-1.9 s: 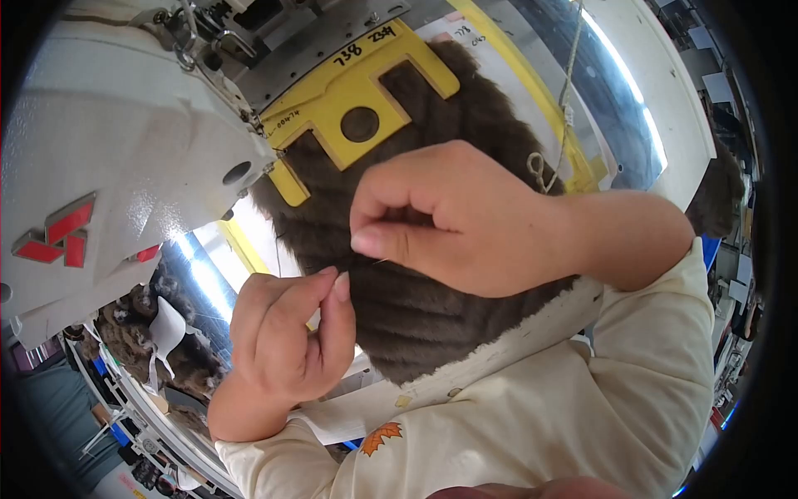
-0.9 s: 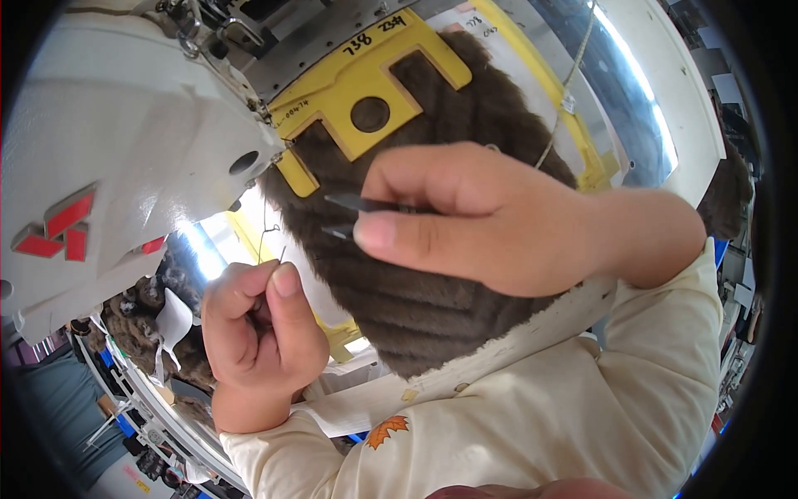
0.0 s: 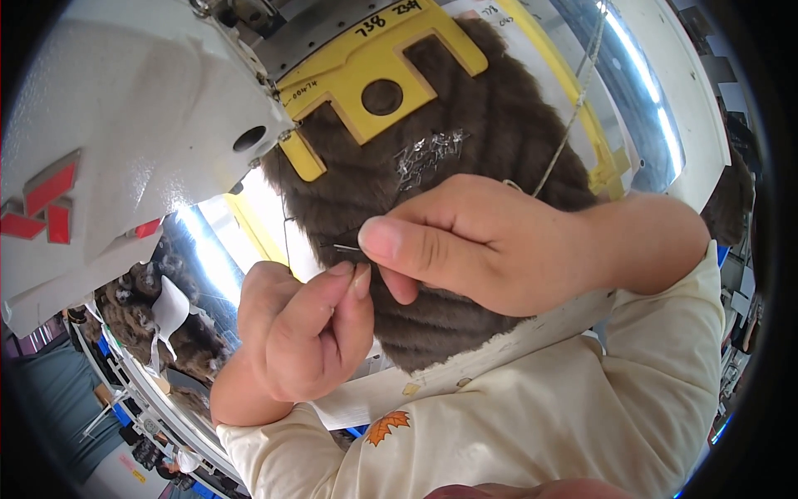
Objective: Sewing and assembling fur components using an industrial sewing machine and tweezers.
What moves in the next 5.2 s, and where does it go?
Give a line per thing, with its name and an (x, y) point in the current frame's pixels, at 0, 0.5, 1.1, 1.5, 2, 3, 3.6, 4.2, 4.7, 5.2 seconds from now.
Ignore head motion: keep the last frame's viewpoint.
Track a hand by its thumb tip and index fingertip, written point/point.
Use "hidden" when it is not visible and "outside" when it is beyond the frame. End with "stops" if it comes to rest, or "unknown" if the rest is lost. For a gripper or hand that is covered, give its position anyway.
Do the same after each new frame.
green-handled thread snips: (355, 248) (358, 223) (422, 253) stops
thin dark sewing thread: (287, 243) (286, 242) (292, 245) (291, 239) (372, 226) (314, 146) (311, 146) (322, 142) (314, 142) (309, 145)
left hand: (358, 270)/(340, 263) (356, 269)/(337, 267) (365, 274)/(351, 266) (356, 258)/(340, 247) (372, 254)/(364, 245) (381, 229)/(351, 214) (367, 222)/(354, 234) (390, 220)/(357, 209) (390, 218)/(356, 210) unknown
right hand: (366, 240)/(413, 298) (369, 219)/(424, 286) (379, 267)/(386, 252) (389, 175)/(404, 181) (390, 238)/(398, 240) (324, 115)/(352, 103) (319, 118)/(324, 104) (334, 121)/(336, 106) (327, 108)/(323, 93) (324, 111)/(321, 92)

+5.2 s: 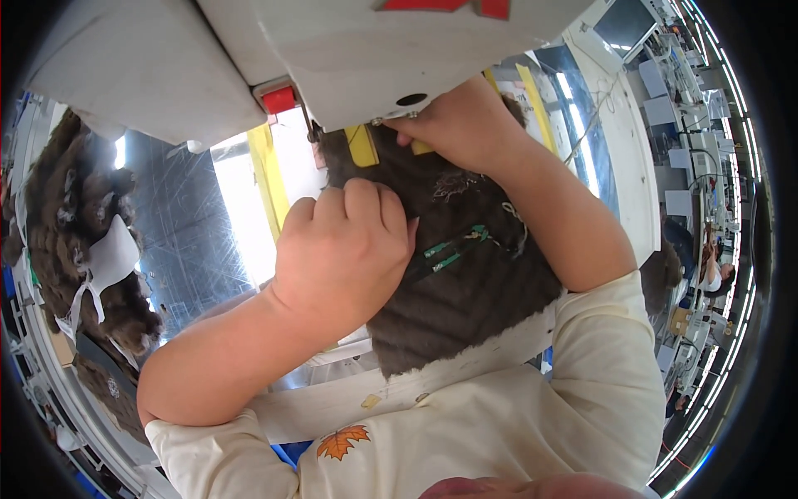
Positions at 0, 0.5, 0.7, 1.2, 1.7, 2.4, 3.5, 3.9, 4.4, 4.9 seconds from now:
green-handled thread snips: (444, 254) (444, 254) (444, 254) (444, 254) (444, 260) (441, 262) (467, 241) stops
right hand: (388, 115)/(386, 99) (423, 98)/(404, 88) (441, 138)/(423, 138) (470, 217)/(473, 212) (478, 235)/(464, 244) (455, 250)/(452, 243) (599, 67)/(593, 64) (614, 61)/(626, 49) (614, 50)/(635, 39) (605, 46)/(613, 30)

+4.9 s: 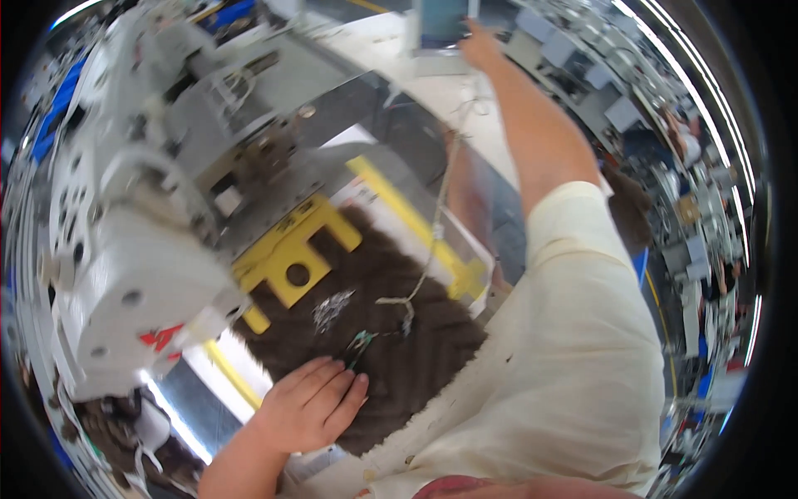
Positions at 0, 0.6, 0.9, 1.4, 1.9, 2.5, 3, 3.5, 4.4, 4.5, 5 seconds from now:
green-handled thread snips: (355, 348) (355, 348) (355, 348) (355, 348) (426, 183) (447, 163) (451, 165) (453, 166) (453, 188) stops
brown fur strip: hidden hidden hidden hidden hidden hidden hidden (115, 404) (225, 421) (231, 407) (353, 310)
left hand: (354, 392)/(364, 377) (372, 388)/(364, 377) (370, 388)/(366, 377) (374, 399)/(374, 380) (172, 426)/(162, 419) (88, 413)/(82, 406) (95, 357)/(91, 340) (99, 428)/(96, 405) (302, 377)/(286, 353) (318, 360)/(306, 332) (314, 372)/(294, 343)
right hand: (461, 41)/(460, 19) (483, 36)/(485, 9) (483, 34)/(487, 7) (384, 324)/(353, 309) (476, 195)/(470, 180) (461, 173)/(458, 161) (462, 175)/(461, 164) (465, 175)/(463, 165) (364, 371)/(321, 323) (369, 346)/(350, 320) (401, 276)/(365, 230)

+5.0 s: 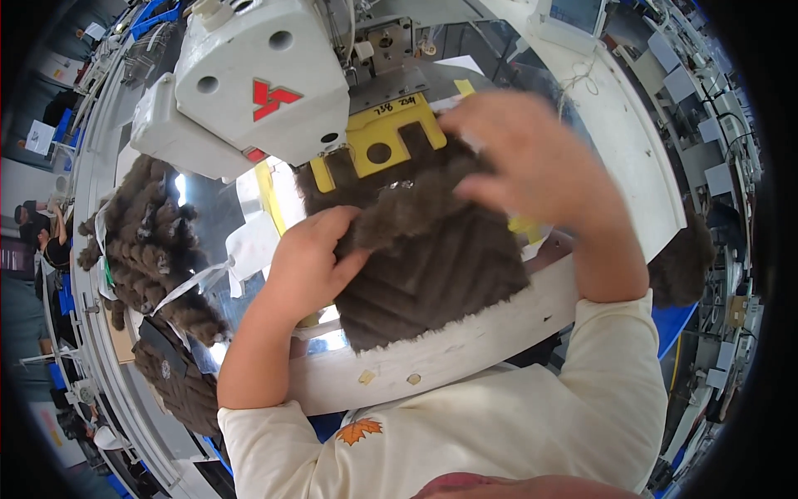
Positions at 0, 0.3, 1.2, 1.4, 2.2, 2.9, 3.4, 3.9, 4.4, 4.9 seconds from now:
brown fur strip: (418, 206) (422, 212) (390, 235) (390, 237) (432, 259) (397, 268) (400, 260) (398, 259) (398, 246) (400, 248)
left hand: (357, 251)/(352, 216) (346, 250)/(342, 212) (354, 262)/(336, 230) (351, 262)/(348, 250) (395, 273)/(392, 265) (334, 222)/(351, 182) (330, 217)/(348, 173) (330, 209)/(346, 175) (331, 202)/(339, 185) (334, 203)/(339, 186)
right hand: (474, 179)/(457, 121) (425, 231)/(427, 198) (405, 246)/(405, 233) (398, 254)/(397, 239) (392, 252)/(387, 228) (351, 168)/(361, 153) (347, 154)/(362, 136) (356, 154)/(359, 143) (368, 157)/(368, 140) (387, 176)/(369, 174)

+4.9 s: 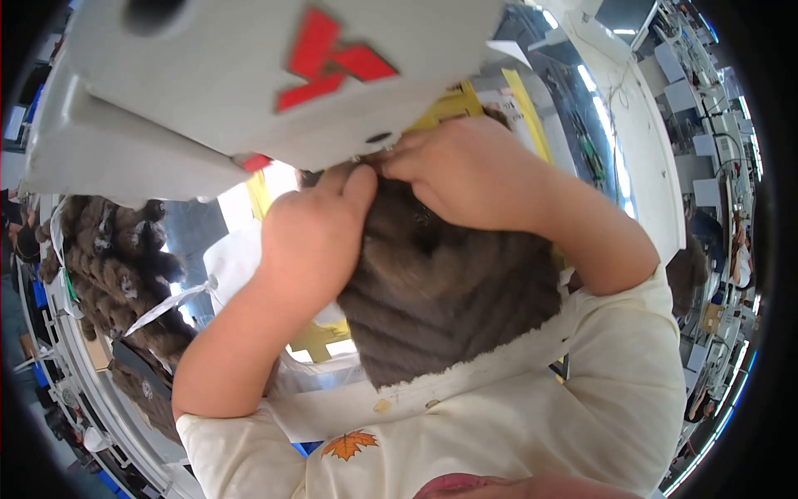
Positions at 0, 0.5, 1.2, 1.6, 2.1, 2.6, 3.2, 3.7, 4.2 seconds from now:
brown fur strip: (430, 271) (426, 276) (419, 278) (432, 274) (442, 266) (451, 255) (446, 234) (427, 242) (400, 249)
left hand: (345, 208)/(352, 187) (334, 213)/(349, 188) (343, 232)/(361, 175) (354, 266)/(382, 190) (356, 278)/(385, 196) (371, 264)/(385, 186) (365, 260)/(371, 176) (353, 256)/(348, 165) (325, 240)/(324, 154)
right hand: (420, 181)/(394, 174) (418, 170)/(387, 173) (420, 171)/(390, 169) (415, 172)/(391, 170) (419, 161)/(389, 161) (416, 145)/(391, 143) (405, 114)/(389, 108) (425, 171)/(381, 167) (400, 183)/(372, 174)

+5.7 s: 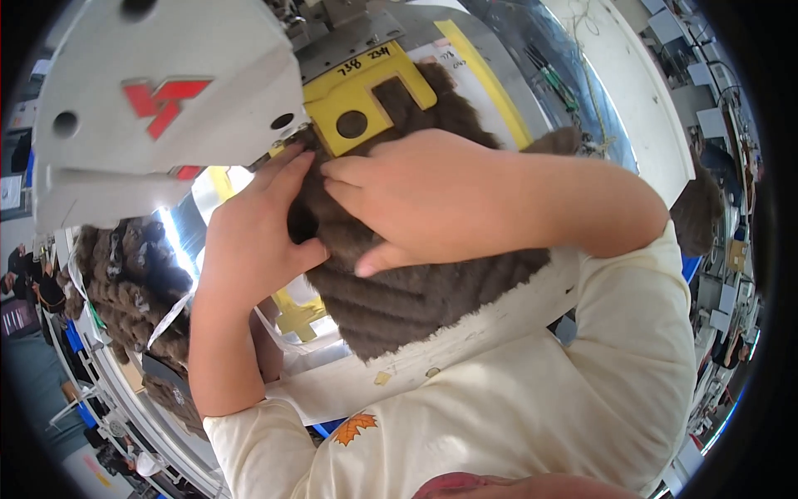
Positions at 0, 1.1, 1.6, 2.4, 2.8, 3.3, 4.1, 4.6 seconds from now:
brown fur strip: (349, 231) (295, 321) (289, 322) (349, 347) (368, 361) (355, 357) (350, 344) (373, 284)
left hand: (310, 240)/(304, 155) (433, 352)/(396, 312) (436, 311)/(401, 278) (376, 300)/(375, 272) (396, 306)/(403, 284) (400, 304)/(368, 297) (395, 271)/(352, 286) (346, 254)/(350, 195)
right hand: (382, 256)/(387, 206) (488, 307)/(479, 308) (444, 307)/(449, 260) (389, 327)/(368, 305) (449, 318)/(418, 304) (436, 272)/(412, 257) (383, 281)/(374, 235) (348, 144)/(371, 134)

